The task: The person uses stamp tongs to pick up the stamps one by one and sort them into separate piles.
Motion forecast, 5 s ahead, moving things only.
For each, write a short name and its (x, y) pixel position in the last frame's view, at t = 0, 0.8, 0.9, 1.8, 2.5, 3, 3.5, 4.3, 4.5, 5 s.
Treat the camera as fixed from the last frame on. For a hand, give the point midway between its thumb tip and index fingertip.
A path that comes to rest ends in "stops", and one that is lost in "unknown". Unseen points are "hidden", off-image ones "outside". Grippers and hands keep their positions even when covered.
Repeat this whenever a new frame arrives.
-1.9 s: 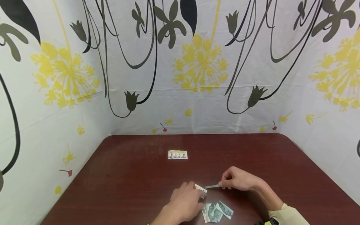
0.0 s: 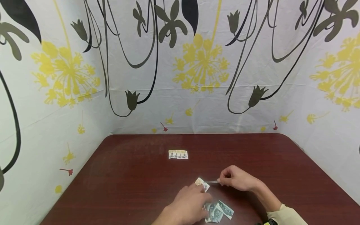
metal stamp tongs: (214, 182) (214, 175) (214, 174) (211, 166) (209, 161) (206, 159) (202, 157) (198, 156) stops
white and orange stamp: (202, 184) (202, 177) (202, 175) (199, 165) (197, 160) (194, 157) (192, 155) (188, 153) stops
left hand: (214, 210) (215, 220) (214, 220) (212, 216) stops
right hand: (224, 184) (224, 178) (224, 177) (220, 170) (217, 165) (213, 162) (210, 160) (205, 159) stops

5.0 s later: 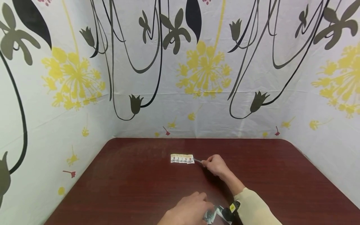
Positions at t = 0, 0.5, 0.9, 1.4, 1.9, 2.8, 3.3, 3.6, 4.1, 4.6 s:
metal stamp tongs: (200, 162) (205, 161) (208, 164) (210, 171) (214, 185) (216, 197) (217, 199) stops
small pile of blue-green stamps: (210, 217) (210, 217) (210, 217) (206, 218) (203, 218) stops
left hand: (215, 220) (214, 222) (213, 221) (213, 217) (208, 212) (206, 212) (206, 210) stops
right hand: (207, 165) (212, 165) (216, 167) (219, 175) (224, 188) (229, 199) (229, 200) stops

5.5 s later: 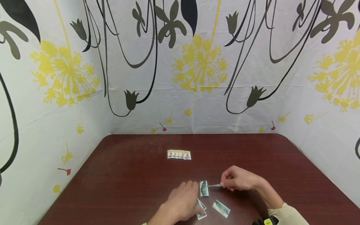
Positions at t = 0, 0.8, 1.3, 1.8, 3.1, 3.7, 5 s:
metal stamp tongs: (215, 186) (218, 174) (218, 171) (217, 168) (214, 157) (212, 154) (210, 153)
blue-green stamp: (204, 189) (205, 174) (206, 170) (206, 167) (203, 158) (202, 155) (199, 155)
right hand: (226, 187) (227, 177) (227, 173) (227, 170) (223, 157) (220, 154) (218, 155)

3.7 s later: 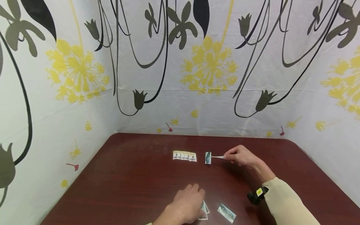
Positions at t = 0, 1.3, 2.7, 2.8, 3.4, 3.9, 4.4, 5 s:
metal stamp tongs: (219, 157) (216, 157) (215, 172) (215, 178) (215, 199) (216, 200) stops
right hand: (227, 158) (225, 158) (226, 176) (226, 182) (228, 199) (228, 201) stops

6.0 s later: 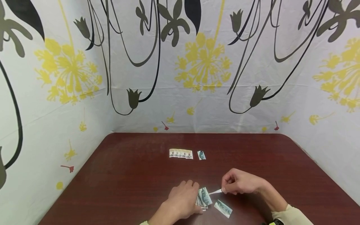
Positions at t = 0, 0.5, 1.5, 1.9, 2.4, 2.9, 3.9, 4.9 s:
metal stamp tongs: (217, 192) (218, 186) (221, 176) (221, 173) (222, 172) (222, 172) (223, 166) (219, 157)
blue-green stamp: (205, 196) (207, 189) (209, 176) (210, 174) (211, 172) (211, 172) (211, 165) (209, 157)
left hand: (202, 202) (202, 201) (203, 204) (204, 204) (214, 211) (226, 222) (225, 220) (223, 222)
right hand: (229, 193) (230, 187) (230, 179) (231, 176) (232, 175) (232, 175) (231, 168) (227, 160)

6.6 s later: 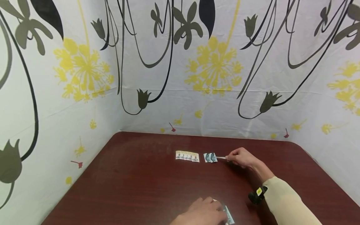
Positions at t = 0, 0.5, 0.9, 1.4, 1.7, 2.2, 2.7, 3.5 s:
metal stamp tongs: (222, 157) (223, 158) (222, 159) (221, 155) (219, 156) (219, 157) (223, 159) (225, 176)
left hand: outside outside outside outside outside outside outside (221, 222)
right hand: (231, 160) (232, 161) (231, 160) (229, 157) (227, 158) (228, 159) (233, 161) (239, 180)

